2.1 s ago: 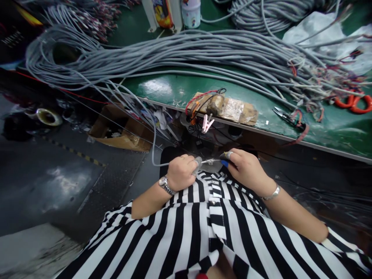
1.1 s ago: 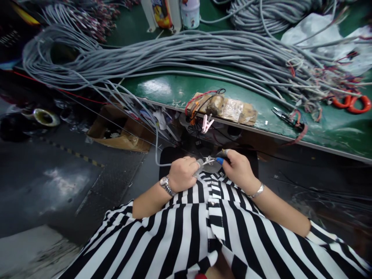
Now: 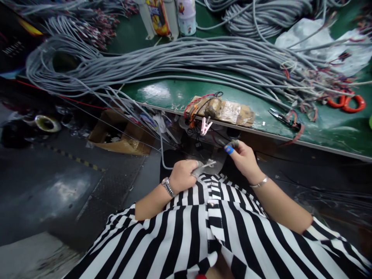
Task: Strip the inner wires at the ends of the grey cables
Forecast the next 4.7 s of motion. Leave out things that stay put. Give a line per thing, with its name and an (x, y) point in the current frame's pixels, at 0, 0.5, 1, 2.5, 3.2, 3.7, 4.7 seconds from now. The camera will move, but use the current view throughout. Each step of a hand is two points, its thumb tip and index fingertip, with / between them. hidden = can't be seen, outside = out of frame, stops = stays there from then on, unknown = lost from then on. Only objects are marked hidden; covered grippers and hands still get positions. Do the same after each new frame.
thin metal pick: (222, 143) (212, 157) (211, 165) (207, 167) (219, 151) (219, 161) (215, 164)
left hand: (201, 171)/(200, 173) (200, 165)/(194, 172) (200, 172)/(199, 170) (196, 167)/(198, 168) (195, 160)/(197, 163) (193, 167)/(195, 170) (192, 170)/(194, 171)
right hand: (226, 148)/(227, 150) (221, 158)/(219, 157) (216, 166)/(218, 167) (213, 170)/(217, 172) (228, 156)/(225, 153) (230, 164)/(230, 165) (224, 165)/(223, 166)

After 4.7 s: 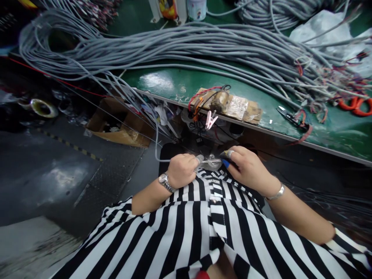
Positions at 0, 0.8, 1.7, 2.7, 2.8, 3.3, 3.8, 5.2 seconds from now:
grey cable with frayed end: (156, 144) (157, 146) (168, 146) (162, 146) stops
thin metal pick: (217, 160) (217, 162) (235, 130) (220, 160) (218, 160) (219, 161) (219, 156) (217, 159)
left hand: (193, 165)/(195, 166) (195, 166)/(198, 163) (203, 172)/(202, 174) (199, 165)/(197, 169) stops
right hand: (227, 162)/(226, 163) (230, 165)/(225, 165) (238, 141)/(239, 142) (228, 161)/(231, 164) (227, 161)/(230, 165) (227, 162)/(229, 165) (227, 158)/(226, 158) (227, 161)/(224, 161)

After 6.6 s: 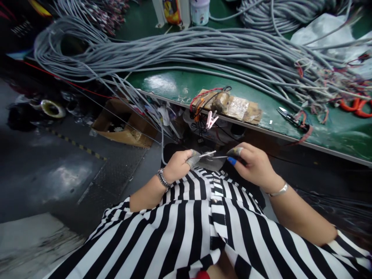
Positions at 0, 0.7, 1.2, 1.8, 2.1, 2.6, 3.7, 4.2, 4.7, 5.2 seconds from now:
grey cable with frayed end: (163, 147) (165, 148) (165, 146) (166, 148) (165, 147) (166, 147) (167, 147) (169, 145) (170, 143) (173, 144)
thin metal pick: (221, 157) (214, 158) (212, 159) (212, 158) (217, 157) (213, 156) (211, 154) (214, 154) (217, 154) hidden
left hand: (197, 158)/(199, 161) (200, 160)/(196, 168) (198, 163)/(201, 163) (200, 166)/(200, 164) (198, 164)/(198, 163) (200, 165)/(201, 165) (202, 169)/(203, 167) (206, 160)/(205, 161) stops
right hand: (232, 158)/(231, 157) (222, 160)/(224, 162) (220, 163)/(222, 164) (221, 159)/(222, 160) (225, 160)/(228, 161) (220, 157)/(221, 158) (219, 156)/(220, 157) (221, 157)/(222, 157) (225, 157)/(225, 158) (220, 161)/(221, 162)

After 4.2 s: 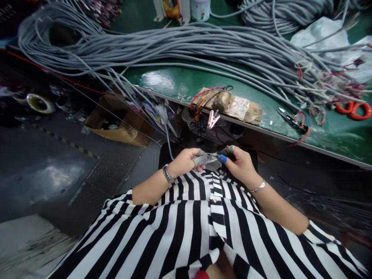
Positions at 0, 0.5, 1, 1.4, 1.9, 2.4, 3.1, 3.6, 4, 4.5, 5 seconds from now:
grey cable with frayed end: (169, 144) (170, 143) (173, 143) (174, 145) (169, 140) (174, 142) (182, 140) (190, 141) (189, 141) stops
left hand: (207, 160)/(206, 161) (210, 159)/(210, 160) (207, 160)/(207, 161) (203, 162)/(204, 164) (196, 149)/(194, 155) (201, 153)/(201, 155) (219, 164)/(218, 164) (217, 161)/(218, 162) (216, 163)/(217, 163) (214, 163)/(214, 165) (216, 163)/(216, 162)
right hand: (222, 157)/(223, 157) (226, 157)/(226, 158) (221, 161)/(222, 162) (219, 168)/(218, 167) (220, 172)/(223, 173) (213, 162)/(215, 164) (246, 161)/(241, 157) (254, 164)/(256, 166) (246, 163)/(250, 166) (240, 162)/(241, 164) (238, 162)/(240, 165)

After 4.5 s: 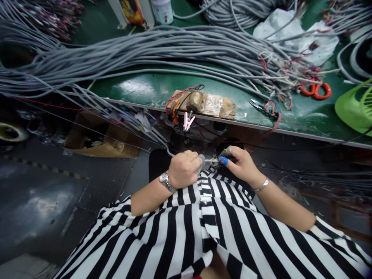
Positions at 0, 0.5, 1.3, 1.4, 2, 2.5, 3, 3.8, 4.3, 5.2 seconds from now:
grey cable with frayed end: (167, 149) (167, 148) (159, 151) (159, 151) (154, 151) (153, 149) (152, 150) (157, 153) (146, 147) (146, 144)
thin metal pick: hidden hidden hidden hidden (209, 146) (208, 146) (206, 150) (216, 138) hidden hidden
left hand: (197, 165)/(198, 166) (199, 163)/(200, 162) (196, 164)/(197, 165) (196, 163)/(197, 164) (197, 162)/(204, 155) (204, 160)/(210, 154) (204, 164)/(208, 160) (199, 175)/(202, 176) (166, 165)/(170, 138) (182, 154)/(179, 148)
right hand: (222, 159)/(224, 161) (221, 159)/(224, 161) (215, 161)/(216, 162) (216, 162)/(216, 162) (217, 151)/(215, 149) (216, 150)/(215, 150) (215, 152)/(214, 152) (216, 143)/(217, 146) (183, 164)/(179, 146) (180, 150)/(184, 139)

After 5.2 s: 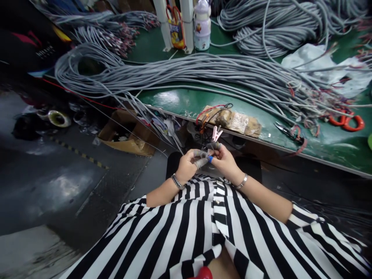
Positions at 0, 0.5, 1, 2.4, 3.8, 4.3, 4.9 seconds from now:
grey cable with frayed end: (178, 147) (180, 146) (181, 149) (170, 152) (163, 138) (162, 139) (160, 144)
left hand: (208, 161)/(205, 155) (199, 153)/(198, 152) (175, 152)/(179, 158) (194, 168)/(198, 174) (207, 147)/(208, 143) (210, 149)/(212, 147) (199, 167)/(203, 163)
right hand: (207, 158)/(210, 148) (207, 155)/(208, 151) (218, 160)/(217, 155) (204, 168)/(204, 171) (223, 123)/(219, 137) (223, 124)/(216, 136) (228, 133)/(220, 148)

